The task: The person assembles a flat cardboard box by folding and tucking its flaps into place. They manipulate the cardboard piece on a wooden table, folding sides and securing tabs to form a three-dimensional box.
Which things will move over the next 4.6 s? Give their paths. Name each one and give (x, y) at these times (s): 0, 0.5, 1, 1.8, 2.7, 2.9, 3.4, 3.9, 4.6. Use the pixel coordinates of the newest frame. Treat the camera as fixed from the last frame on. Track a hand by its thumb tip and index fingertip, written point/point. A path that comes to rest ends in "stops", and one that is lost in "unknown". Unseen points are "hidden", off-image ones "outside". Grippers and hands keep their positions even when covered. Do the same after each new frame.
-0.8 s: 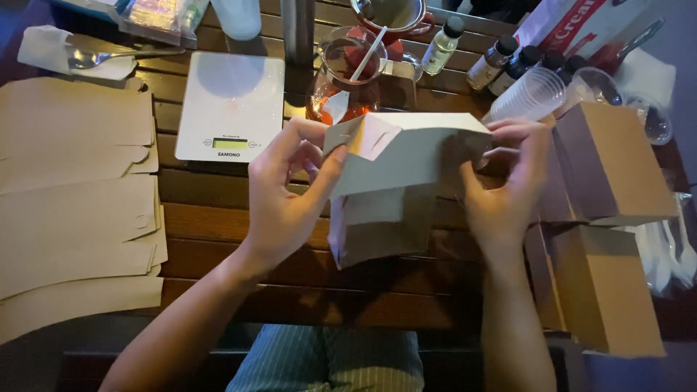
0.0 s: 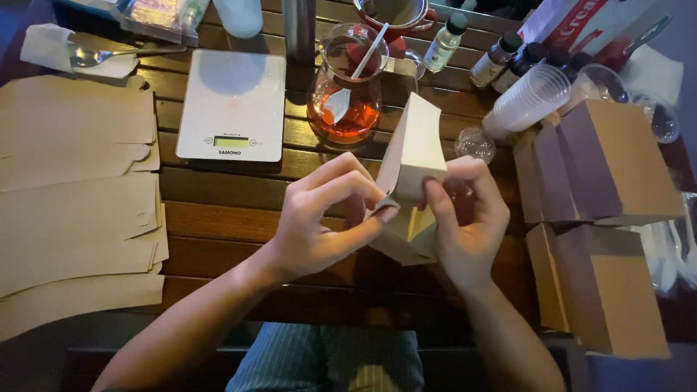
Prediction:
brown cardboard box with white lining: (409, 183) (418, 185) (441, 199) (442, 197) (450, 201) (447, 202) (443, 197) (443, 199) (394, 171)
left hand: (394, 214)/(383, 208) (387, 201)/(385, 192) (386, 203)/(384, 191) (385, 202)/(385, 195) (390, 215)/(387, 212) (398, 227)/(380, 199) (386, 208)/(396, 184) (383, 198)/(398, 172) (333, 160)/(334, 91)
right hand: (433, 188)/(436, 185) (408, 197)/(413, 200) (413, 212)/(436, 184) (416, 212)/(449, 183) (419, 225)/(466, 184) (408, 221)/(437, 190) (403, 217)/(421, 187) (406, 214)/(422, 184) (382, 219)/(375, 175)

